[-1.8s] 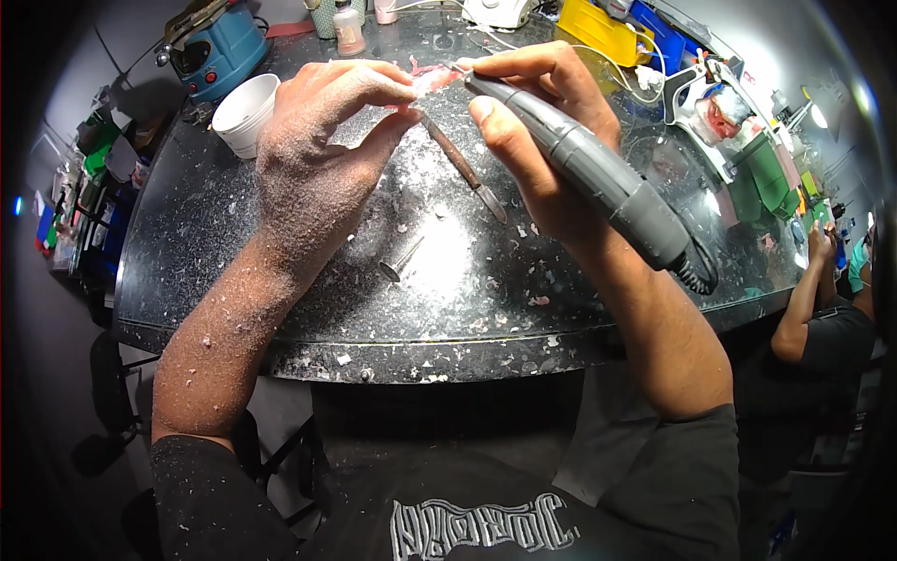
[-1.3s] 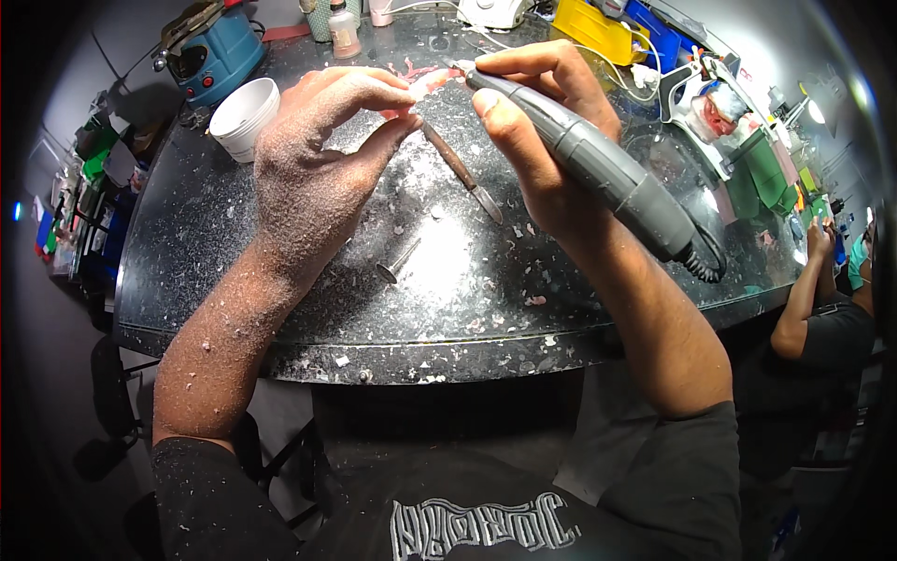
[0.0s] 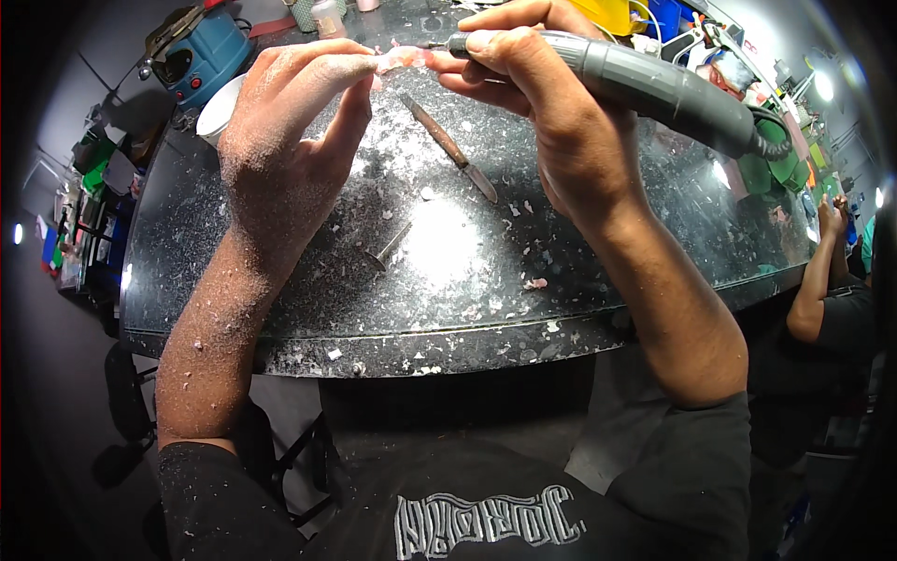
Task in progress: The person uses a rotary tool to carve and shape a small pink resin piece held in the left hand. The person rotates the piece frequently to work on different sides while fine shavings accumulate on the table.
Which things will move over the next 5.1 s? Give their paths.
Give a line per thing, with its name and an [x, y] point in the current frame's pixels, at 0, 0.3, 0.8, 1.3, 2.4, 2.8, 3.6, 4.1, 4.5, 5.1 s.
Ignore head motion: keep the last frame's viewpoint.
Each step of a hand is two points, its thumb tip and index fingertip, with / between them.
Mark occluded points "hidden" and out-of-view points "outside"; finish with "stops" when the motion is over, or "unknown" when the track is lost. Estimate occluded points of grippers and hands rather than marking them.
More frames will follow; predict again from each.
gray rotary tool: [617, 73] [618, 72] [615, 78] [613, 83] [595, 103] [583, 118] [601, 93] [587, 93] [566, 100] [567, 140]
pink resin denture piece: [402, 59] [403, 59] [405, 61] [404, 63] [406, 66] [404, 58] [413, 53] [415, 64] [437, 105] [411, 74]
left hand: [377, 83]/[374, 61] [375, 86]/[375, 64] [364, 89]/[385, 66] [371, 91]/[387, 72] [389, 108]/[395, 86] [386, 101]/[388, 80] [383, 94]/[378, 73] [401, 105]/[394, 72] [420, 119]/[413, 74] [382, 83]/[387, 57]
right hand: [478, 39]/[470, 33] [479, 40]/[472, 33] [464, 49]/[464, 35] [452, 53]/[457, 38] [462, 64]/[452, 38] [456, 77]/[454, 35] [473, 36]/outside [455, 65]/outside [441, 81]/[436, 16] [442, 99]/[452, 31]

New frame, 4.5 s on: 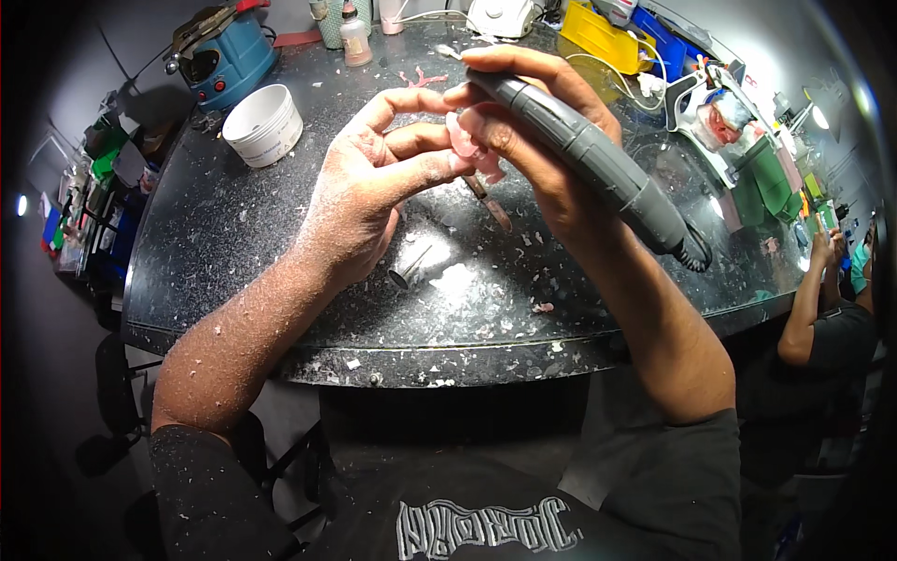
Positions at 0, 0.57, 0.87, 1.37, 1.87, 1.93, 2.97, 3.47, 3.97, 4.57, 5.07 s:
gray rotary tool: [583, 147] [583, 184] [563, 205] [562, 208] [556, 213] [560, 211] [557, 214] [556, 217] [578, 214] [571, 182] [599, 145]
pink resin denture piece: [469, 142] [447, 110] [436, 102] [434, 103] [434, 105] [435, 103] [435, 103] [430, 101] [424, 95] [426, 103] [468, 104]
left hand: [454, 153]/[448, 110] [421, 115]/[424, 90] [410, 111]/[415, 93] [410, 114]/[413, 100] [407, 117]/[410, 102] [407, 116]/[410, 101] [406, 114]/[409, 99] [407, 116]/[410, 92] [407, 109]/[410, 83] [414, 111]/[417, 78] [406, 104]/[428, 101]
right hand: [476, 120]/[476, 59] [478, 139]/[493, 78] [469, 162]/[462, 115] [462, 165]/[459, 119] [458, 168]/[457, 120] [459, 168]/[457, 120] [463, 170]/[456, 123] [464, 166]/[456, 124] [467, 169]/[467, 124] [475, 128]/[480, 78] [497, 98]/[508, 55]

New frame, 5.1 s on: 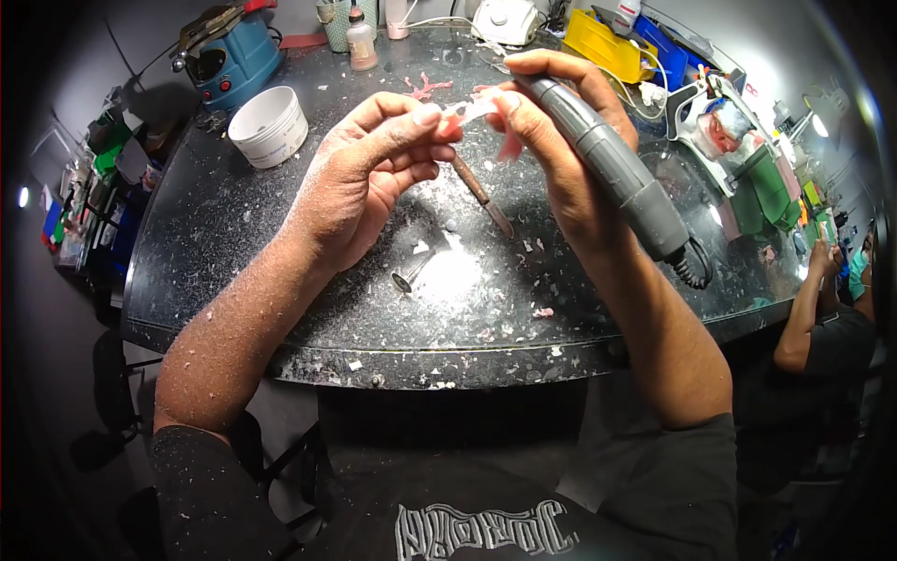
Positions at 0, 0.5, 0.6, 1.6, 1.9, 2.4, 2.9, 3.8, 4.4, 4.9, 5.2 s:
gray rotary tool: [600, 154] [593, 201] [592, 203] [609, 188] [614, 185] [603, 192] [595, 200] [601, 161] [607, 165] [622, 166] [588, 194]
pink resin denture piece: [474, 112] [458, 84] [456, 86] [439, 85] [435, 75] [424, 74] [423, 95] [457, 123] [469, 115] [456, 104] [448, 108]
left hand: [413, 110]/[435, 108] [413, 109]/[444, 103] [415, 113]/[441, 101] [431, 124]/[439, 97] [439, 130]/[441, 87] [439, 131]/[436, 91] [437, 128]/[440, 107] [425, 114]/[427, 142] [425, 122]/[456, 97] [431, 133]/[441, 93] [428, 128]/[441, 98]
right hand: [503, 107]/[514, 65] [491, 154]/[495, 105] [494, 154]/[488, 112] [502, 142]/[507, 100] [509, 138]/[510, 105] [498, 149]/[499, 111] [493, 151]/[495, 109] [505, 103]/[515, 68] [506, 109]/[516, 60] [513, 104]/[522, 56] [500, 140]/[500, 93]

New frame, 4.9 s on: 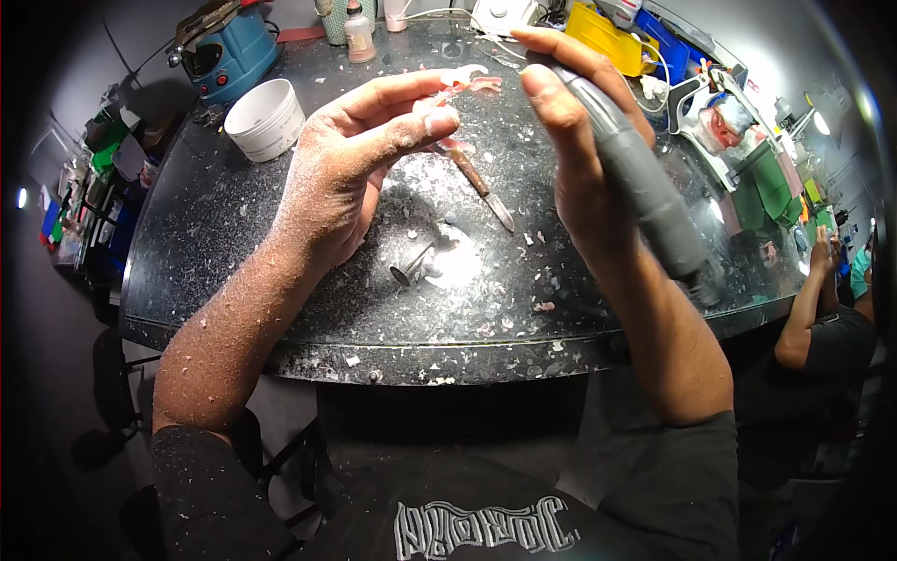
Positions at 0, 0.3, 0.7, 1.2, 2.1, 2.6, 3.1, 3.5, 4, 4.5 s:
gray rotary tool: [626, 157] [592, 185] [587, 186] [583, 186] [588, 191] [582, 193] [583, 188] [594, 183] [595, 180] [605, 167]
pink resin denture piece: [455, 93] [448, 97] [444, 97] [441, 97] [446, 98] [442, 99] [438, 102] [440, 100] [436, 105] [432, 103]
left hand: [430, 122]/[441, 82] [427, 117]/[441, 87] [425, 118]/[441, 88] [429, 118]/[441, 90] [437, 121]/[445, 86] [434, 129]/[427, 97] [437, 139]/[428, 108] [448, 145]/[434, 109] [438, 145]/[442, 109] [438, 144]/[439, 109]
right hand: [514, 92]/[524, 43] [501, 129]/[501, 80] [491, 136]/[491, 89] [487, 141]/[488, 93] [499, 131]/[503, 84] [493, 135]/[495, 90] [493, 135]/[494, 92] [490, 130]/[504, 83] [486, 135]/[497, 93] [497, 126]/[503, 86]

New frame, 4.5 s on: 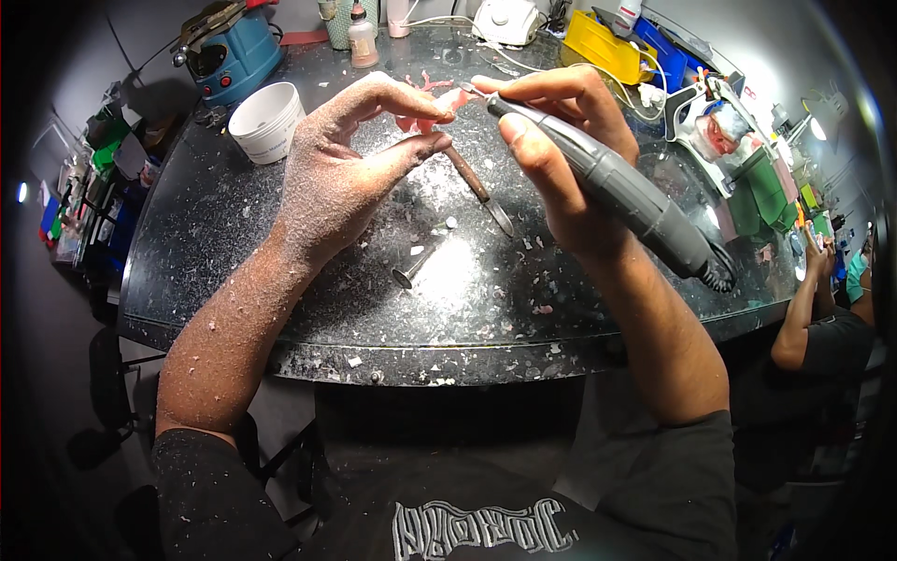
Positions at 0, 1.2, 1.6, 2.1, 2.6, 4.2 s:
gray rotary tool: [604, 174] [610, 159] [598, 162] [607, 156] [603, 154] [588, 188]
pink resin denture piece: [436, 109] [452, 99] [458, 107] [455, 125] [447, 125] [447, 73]
left hand: [441, 150]/[443, 116] [422, 117]/[423, 92] [440, 144]/[434, 112] [420, 102]/[439, 109] [413, 94]/[436, 108] [401, 99]/[412, 107]
right hand: [500, 133]/[506, 94] [512, 93]/[525, 59] [490, 119]/[501, 68] [502, 106]/[518, 63] [503, 110]/[515, 69] [495, 130]/[509, 87]

